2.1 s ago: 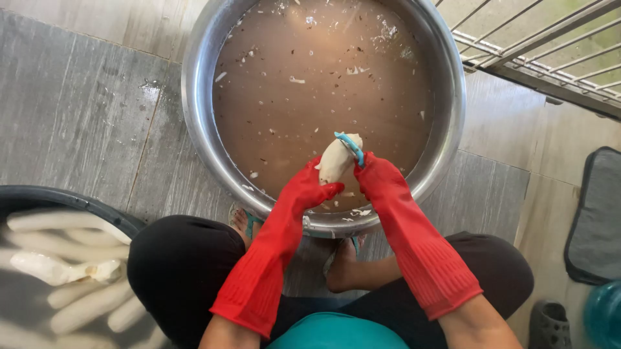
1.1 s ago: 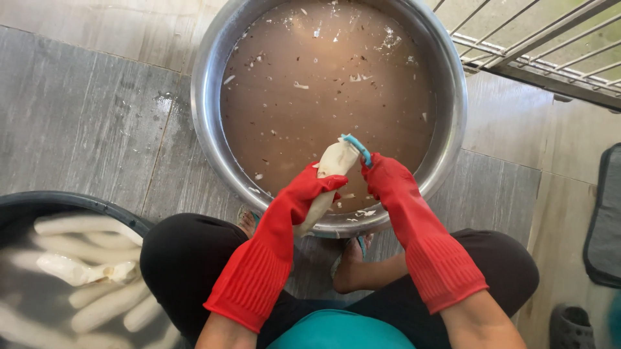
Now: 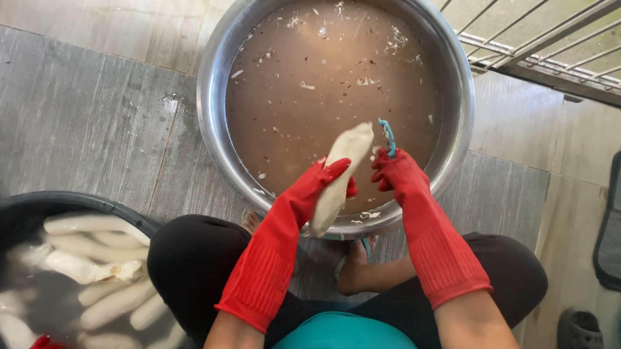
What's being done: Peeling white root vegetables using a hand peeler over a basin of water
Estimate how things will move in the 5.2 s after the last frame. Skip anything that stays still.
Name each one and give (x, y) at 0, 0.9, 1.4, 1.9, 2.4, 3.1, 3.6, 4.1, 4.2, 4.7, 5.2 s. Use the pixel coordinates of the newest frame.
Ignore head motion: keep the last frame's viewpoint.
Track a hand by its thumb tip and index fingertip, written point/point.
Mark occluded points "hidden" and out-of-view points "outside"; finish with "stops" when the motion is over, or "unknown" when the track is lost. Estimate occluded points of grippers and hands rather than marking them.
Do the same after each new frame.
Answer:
peeled white root vegetable: (340, 176) (317, 141) (338, 145) (353, 174) (335, 164) (334, 166) (348, 172) (334, 177) (334, 174) (332, 171) (340, 173)
blue hand peeler: (389, 140) (377, 169) (384, 147) (390, 122) (355, 148) (349, 156) (393, 131) (386, 123) (381, 128) (366, 149) (389, 131)
left hand: (348, 160)/(349, 165) (329, 130)/(317, 126) (316, 124)/(324, 114) (367, 192)/(363, 188) (346, 178)/(341, 177) (348, 183)/(339, 181) (353, 194)/(346, 191) (356, 171)/(353, 170) (358, 169)/(345, 149) (364, 179)/(342, 152) (366, 180)/(358, 154)
right hand: (376, 151)/(373, 161) (362, 164)/(360, 165) (378, 136)/(361, 126) (368, 116)/(363, 122) (351, 162)/(358, 169) (355, 170)/(359, 177) (376, 134)/(373, 144) (372, 130)/(377, 142) (369, 140)/(379, 157) (366, 165)/(371, 173) (380, 144)/(385, 161)

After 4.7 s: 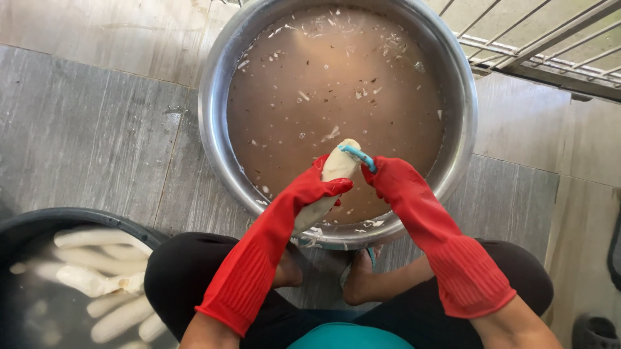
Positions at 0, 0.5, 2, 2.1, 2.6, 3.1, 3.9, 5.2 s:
peeled white root vegetable: (330, 182) (337, 183) (337, 181) (334, 180) (347, 178) (340, 175) (337, 182) (341, 185)
blue hand peeler: (364, 158) (386, 140) (374, 149) (370, 149) (370, 157) (357, 164) (352, 170) (357, 171)
left hand: (361, 191)/(339, 162) (363, 192)/(356, 164) (356, 185)/(347, 168) (360, 180)/(349, 160) (360, 196)/(348, 168) (339, 195)/(353, 175) (346, 205)/(340, 179) (342, 195)/(341, 191)
right hand: (365, 174)/(369, 182) (377, 154)/(383, 171) (369, 161)/(375, 174) (367, 163)/(372, 175) (369, 174)/(375, 186) (368, 184)/(369, 184) (356, 190)/(367, 192) (360, 194)/(369, 196)

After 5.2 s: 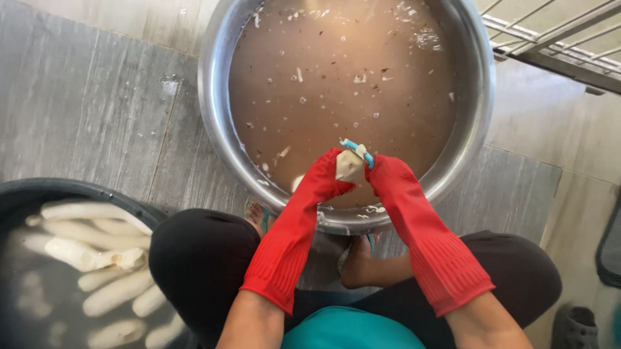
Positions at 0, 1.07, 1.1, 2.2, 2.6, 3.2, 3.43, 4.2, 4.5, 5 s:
peeled white root vegetable: (345, 168) (322, 180) (321, 179) (312, 154) (324, 160) (330, 156) (328, 150) (318, 100) (303, 105) (309, 116)
blue hand peeler: (362, 154) (351, 179) (352, 177) (335, 187) (345, 173) (358, 166) (371, 151) (383, 106) (340, 154) (344, 147)
left hand: (347, 178)/(345, 174) (312, 169)/(300, 180) (310, 170)/(300, 181) (320, 147)/(320, 162) (325, 143)/(352, 162) (317, 153)/(333, 161) (314, 146)/(336, 150) (310, 95)/(330, 107) (294, 95)/(318, 107) (302, 109)/(327, 122)
right hand: (363, 177)/(373, 180) (334, 169)/(334, 172) (334, 169)/(334, 173) (330, 204)/(340, 212) (341, 191)/(346, 200) (348, 183)/(350, 190) (350, 160)/(351, 161) (351, 122)/(356, 124) (328, 165)/(335, 177) (330, 164)/(340, 188)

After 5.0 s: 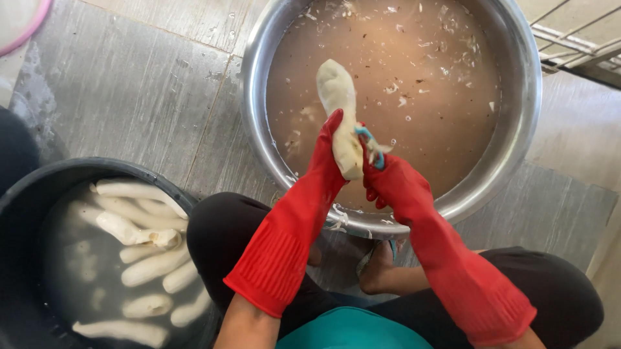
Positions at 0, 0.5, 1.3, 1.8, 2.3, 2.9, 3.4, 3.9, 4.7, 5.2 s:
peeled white root vegetable: (342, 118) (341, 122) (345, 121) (358, 119) (356, 123) (353, 121) (355, 122) (352, 126) (354, 129) (344, 121)
blue hand peeler: (374, 150) (360, 173) (365, 165) (381, 151) (363, 168) (361, 176) (377, 162) (368, 163) (393, 159) (385, 180)
left hand: (335, 112)/(358, 125) (341, 118)/(357, 126) (334, 113)/(355, 120) (352, 120)/(372, 128) (345, 122)/(371, 131) (367, 73)/(389, 77) (352, 81)/(375, 91) (338, 136)/(355, 168) (338, 132)/(362, 127) (335, 119)/(355, 121)
right hand: (359, 166)/(366, 190) (371, 177)/(375, 183) (372, 178)/(379, 178) (372, 164)/(374, 183) (369, 186)/(375, 193) (377, 193)/(380, 200) (370, 170)/(372, 189) (358, 163)/(365, 172) (380, 181)/(390, 183) (398, 214)/(401, 219)

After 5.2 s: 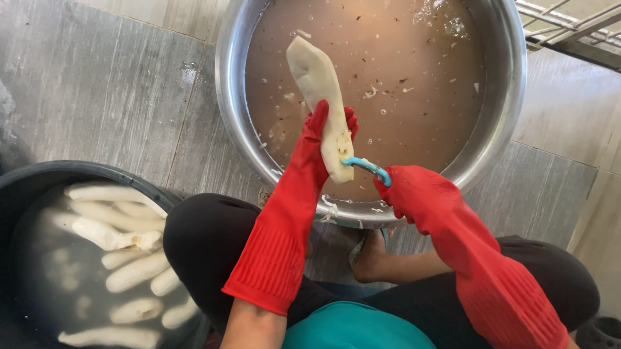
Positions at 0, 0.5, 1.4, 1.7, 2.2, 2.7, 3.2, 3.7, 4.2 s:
peeled white root vegetable: (327, 109) (326, 109) (351, 105) (325, 94) (327, 104) (333, 112) (339, 111) (334, 116) (345, 111)
blue hand peeler: (373, 169) (370, 164) (383, 167) (368, 160) (379, 155) (370, 156) (374, 159) (379, 161) (385, 159)
left hand: (317, 106)/(339, 108) (327, 108)/(331, 106) (360, 117)/(348, 100) (334, 96)/(322, 86) (325, 95)/(347, 101) (319, 112)/(348, 111) (334, 103)/(362, 112) (321, 115)/(351, 113) (347, 110)/(350, 102)
right hand: (387, 202)/(390, 208) (355, 176)/(350, 194) (393, 181)/(406, 182) (364, 184)/(373, 193) (385, 174)/(395, 182) (358, 184)/(363, 193) (379, 177)/(388, 192) (368, 173)/(379, 189) (397, 175)/(407, 179)

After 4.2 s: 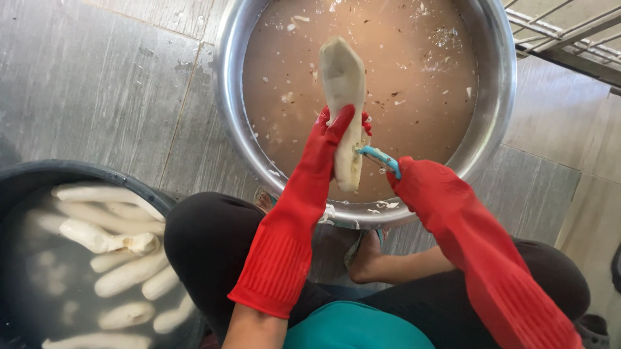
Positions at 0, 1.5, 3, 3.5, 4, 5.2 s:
peeled white root vegetable: (346, 111) (315, 136) (355, 157) (354, 148) (358, 152) (349, 138)
blue hand peeler: (384, 160) (404, 137) (429, 96) (392, 97) (386, 109) (387, 101)
left hand: (349, 110)/(350, 103) (330, 132)/(298, 129) (373, 172)/(354, 135) (374, 157)/(345, 138) (380, 160)/(352, 147) (361, 153)/(339, 124)
right hand: (396, 175)/(406, 179) (388, 145)/(390, 157) (396, 101)/(395, 111) (382, 119)/(388, 133) (383, 126)/(392, 143) (384, 119)/(391, 137)

